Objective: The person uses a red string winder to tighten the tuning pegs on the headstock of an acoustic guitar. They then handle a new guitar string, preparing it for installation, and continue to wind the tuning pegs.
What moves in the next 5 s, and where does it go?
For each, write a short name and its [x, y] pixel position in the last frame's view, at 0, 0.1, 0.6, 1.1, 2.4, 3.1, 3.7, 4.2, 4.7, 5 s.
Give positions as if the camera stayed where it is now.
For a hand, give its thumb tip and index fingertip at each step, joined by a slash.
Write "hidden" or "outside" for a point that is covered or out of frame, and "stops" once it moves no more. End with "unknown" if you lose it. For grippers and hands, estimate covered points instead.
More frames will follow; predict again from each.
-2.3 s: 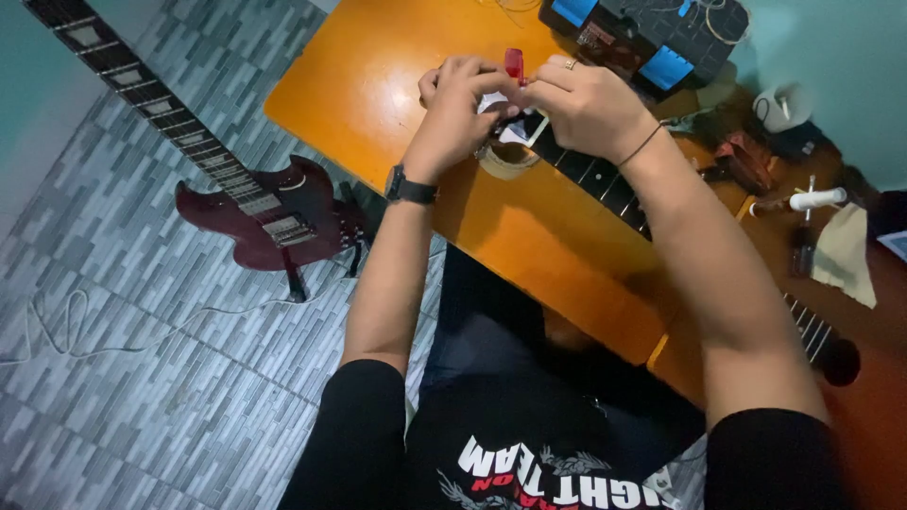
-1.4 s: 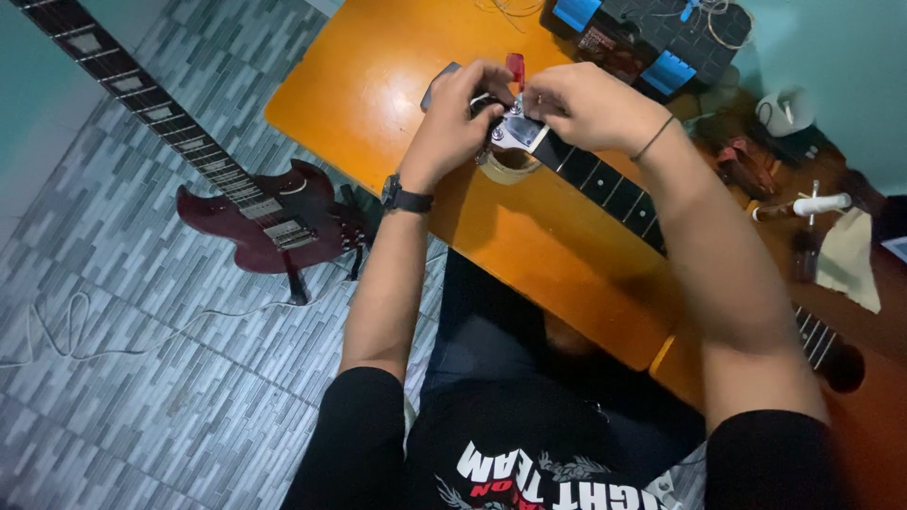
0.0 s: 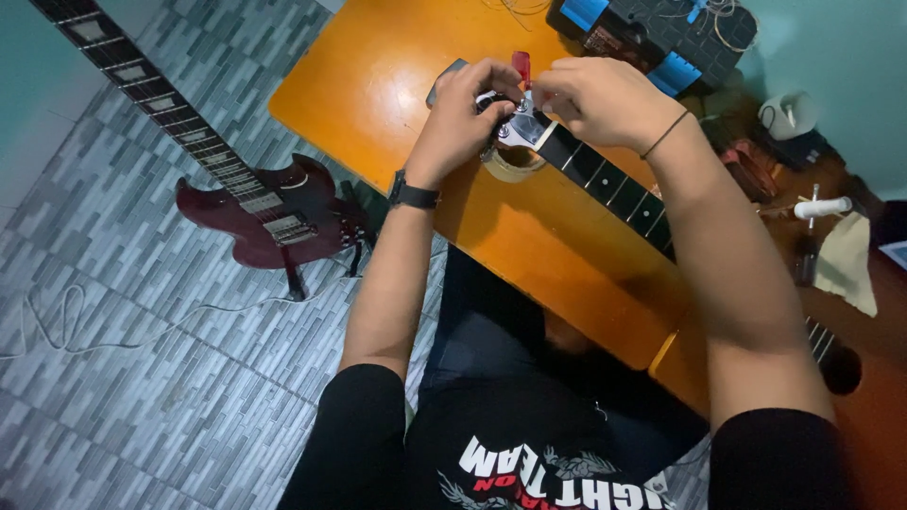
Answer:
left hand: [516, 102]/[519, 86] [514, 103]/[520, 85] [516, 103]/[518, 87] [506, 91]/[523, 81] [520, 89]/[514, 99] [510, 87]/[508, 96] [496, 89]/[501, 93] [499, 80]/[501, 86] [509, 100]/[518, 78] [503, 92]/[515, 79]
right hand: [556, 103]/[545, 106] [560, 106]/[546, 108] [557, 109]/[541, 102] [527, 110]/[528, 97] [515, 78]/[515, 78] [526, 107]/[535, 107] [529, 109]/[540, 106] [522, 101]/[526, 103] [529, 98]/[530, 103] [531, 104]/[530, 108]

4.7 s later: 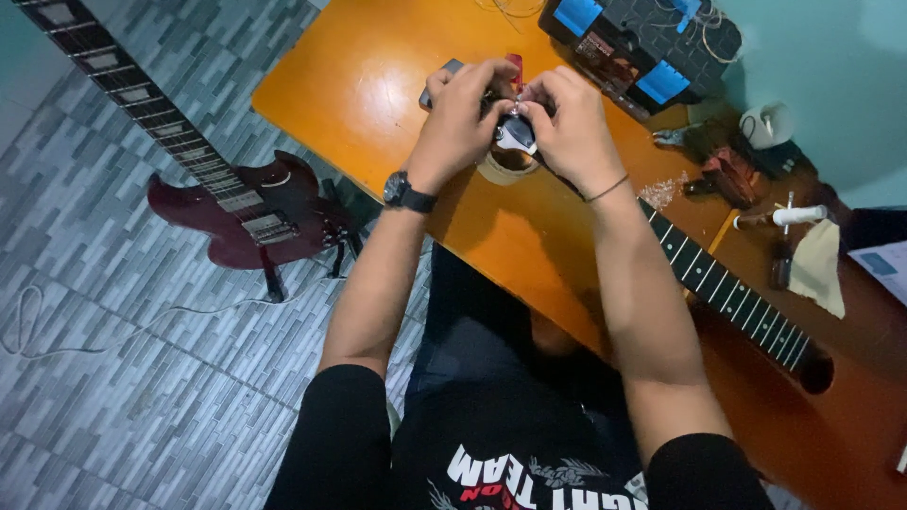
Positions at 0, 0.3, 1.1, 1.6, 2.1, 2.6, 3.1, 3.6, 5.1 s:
left hand: [507, 101]/[517, 78] [502, 92]/[515, 80] [503, 92]/[507, 83] [496, 94]/[501, 87] [493, 92]/[495, 83] [491, 86]/[489, 84] [490, 77]/[485, 74] [489, 74]/[478, 78] [516, 86]/[506, 91]
right hand: [527, 99]/[528, 104] [529, 106]/[528, 109] [538, 121]/[531, 115] [527, 112]/[523, 108] [530, 110]/[538, 110] [529, 104]/[529, 101] [529, 109]/[530, 102] [522, 109]/[531, 106] [626, 116]/[626, 100]

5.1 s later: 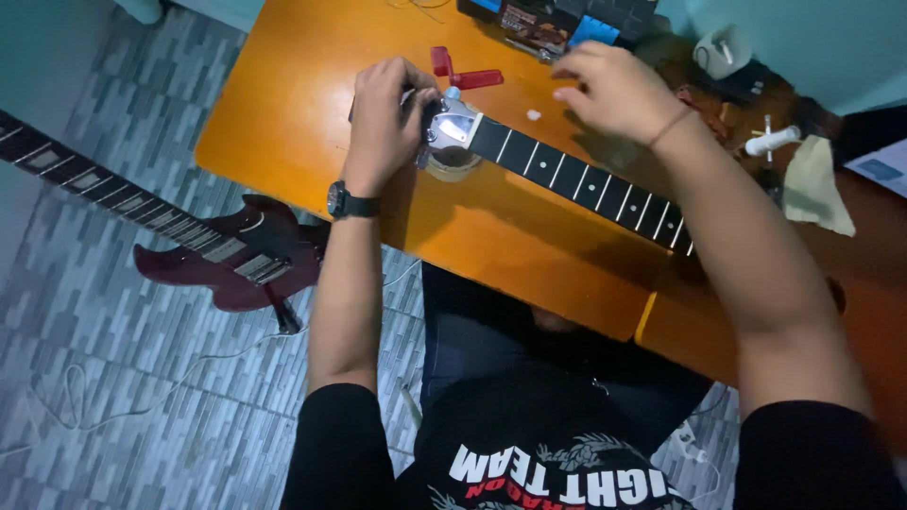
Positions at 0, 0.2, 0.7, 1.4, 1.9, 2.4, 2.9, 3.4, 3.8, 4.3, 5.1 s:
red string winder: [465, 75] [465, 75] [465, 75] [465, 75] [465, 75] [465, 75] [465, 45] [467, 56] [461, 59] [468, 55] [448, 72]
left hand: [433, 88]/[424, 96] [429, 84]/[426, 94] [420, 83]/[419, 89] [409, 89]/[409, 88] [419, 81]/[414, 81] [431, 89]/[420, 77] [426, 87]/[415, 77] [425, 87]/[414, 76] [423, 87]/[412, 79] stops
right hand: [557, 88]/[554, 70] [487, 81]/[477, 54] [442, 113]/[451, 101] [438, 87]/[457, 100] [442, 104]/[449, 101] [476, 86]/[466, 64] [481, 44]/[476, 41] [477, 50]/[467, 46] [456, 45]/[454, 53] [468, 42]/[464, 45] [446, 58]/[437, 56]

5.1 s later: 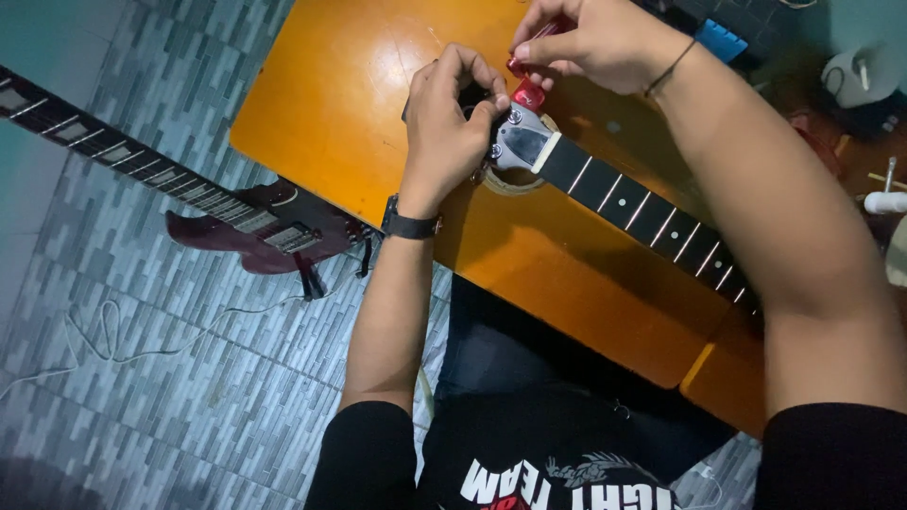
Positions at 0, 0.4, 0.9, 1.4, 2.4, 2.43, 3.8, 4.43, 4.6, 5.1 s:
red string winder: [524, 71] [523, 73] [548, 80] [573, 74] [582, 99] [581, 99] [566, 85] [579, 83] [580, 90] [541, 90]
thin guitar string: [507, 105] [508, 105] [514, 105] [516, 104] [509, 120] [508, 120] [507, 76] [521, 114] stops
left hand: [491, 96]/[485, 88] [496, 97]/[485, 87] [493, 102]/[493, 93] [487, 102]/[499, 96] [475, 125]/[488, 105] [479, 124]/[487, 106] [499, 111]/[492, 89] [499, 111]/[498, 97] [490, 112]/[499, 101] [475, 126]/[494, 105]
right hand: [525, 54]/[515, 49] [522, 53]/[516, 46] [554, 66]/[546, 70] [565, 101]/[554, 42] [552, 189]/[560, 98] [550, 191]/[559, 98] [511, 118]/[515, 52] [552, 95]/[566, 34] [573, 72]/[561, 50] [531, 72]/[527, 46]

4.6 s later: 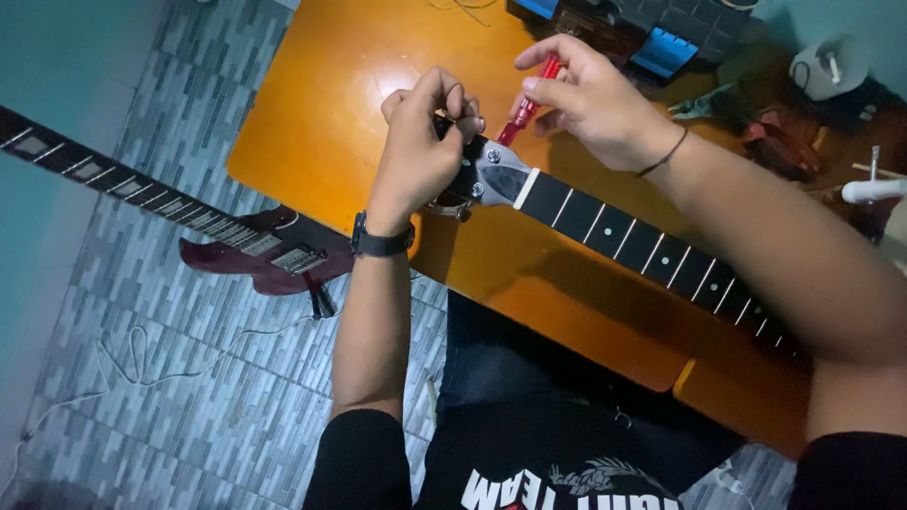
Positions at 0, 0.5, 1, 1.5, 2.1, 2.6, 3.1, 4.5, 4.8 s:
red string winder: [530, 102] [501, 104] [543, 135] [512, 104] [497, 99] [545, 133] [507, 109] [493, 119] [493, 119]
thin guitar string: [479, 130] [475, 125] [476, 136] [473, 134] [464, 99] [486, 136] [490, 151] [515, 152] [534, 167]
left hand: [452, 127]/[455, 117] [439, 141]/[450, 121] [440, 139]/[447, 122] [438, 140]/[442, 122] [439, 141]/[450, 131] [468, 126]/[460, 142] [474, 129]/[490, 131] [501, 151]/[491, 150] [498, 153]/[491, 151]
right hand: [528, 86]/[517, 66] [495, 88]/[489, 65] [552, 119]/[530, 85] [522, 90]/[501, 65] [497, 82]/[486, 61] [556, 125]/[525, 79] [500, 91]/[486, 77] [540, 145]/[522, 128] [550, 176]/[551, 182]

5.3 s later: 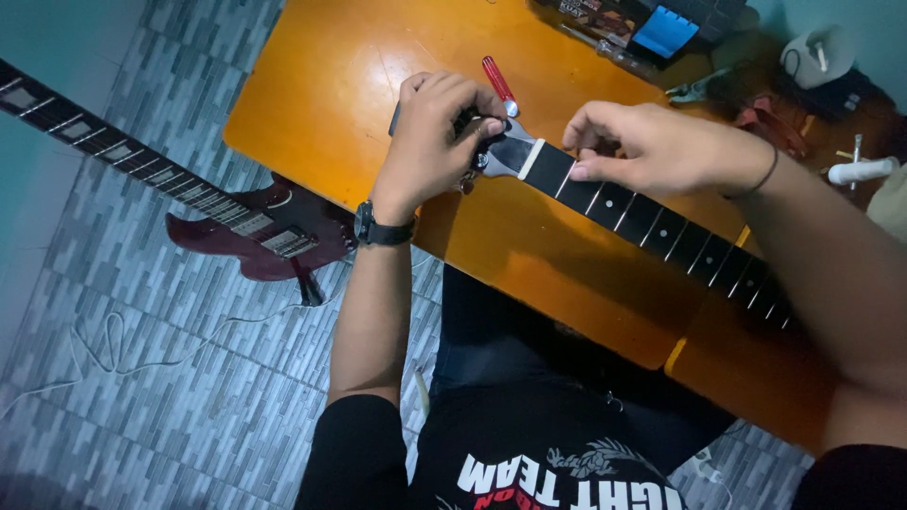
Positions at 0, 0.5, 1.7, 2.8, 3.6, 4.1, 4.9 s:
red string winder: [500, 86] [500, 86] [518, 69] [546, 88] [525, 75] [537, 92] [504, 82]
thin guitar string: [553, 146] [547, 140] [506, 125] [506, 126] [505, 126] [505, 129] [507, 133]
left hand: [500, 118]/[496, 121] [500, 119]/[493, 121] [507, 125]/[492, 117] [504, 123]/[497, 115] [502, 125]/[496, 121] [504, 129]/[500, 120] [508, 136]/[500, 121]
right hand: [574, 175]/[567, 147] [567, 143]/[566, 143] [513, 73]/[516, 60] [528, 91]/[536, 52] [539, 68]/[527, 48] [530, 69]/[510, 43] [497, 75]/[489, 53]

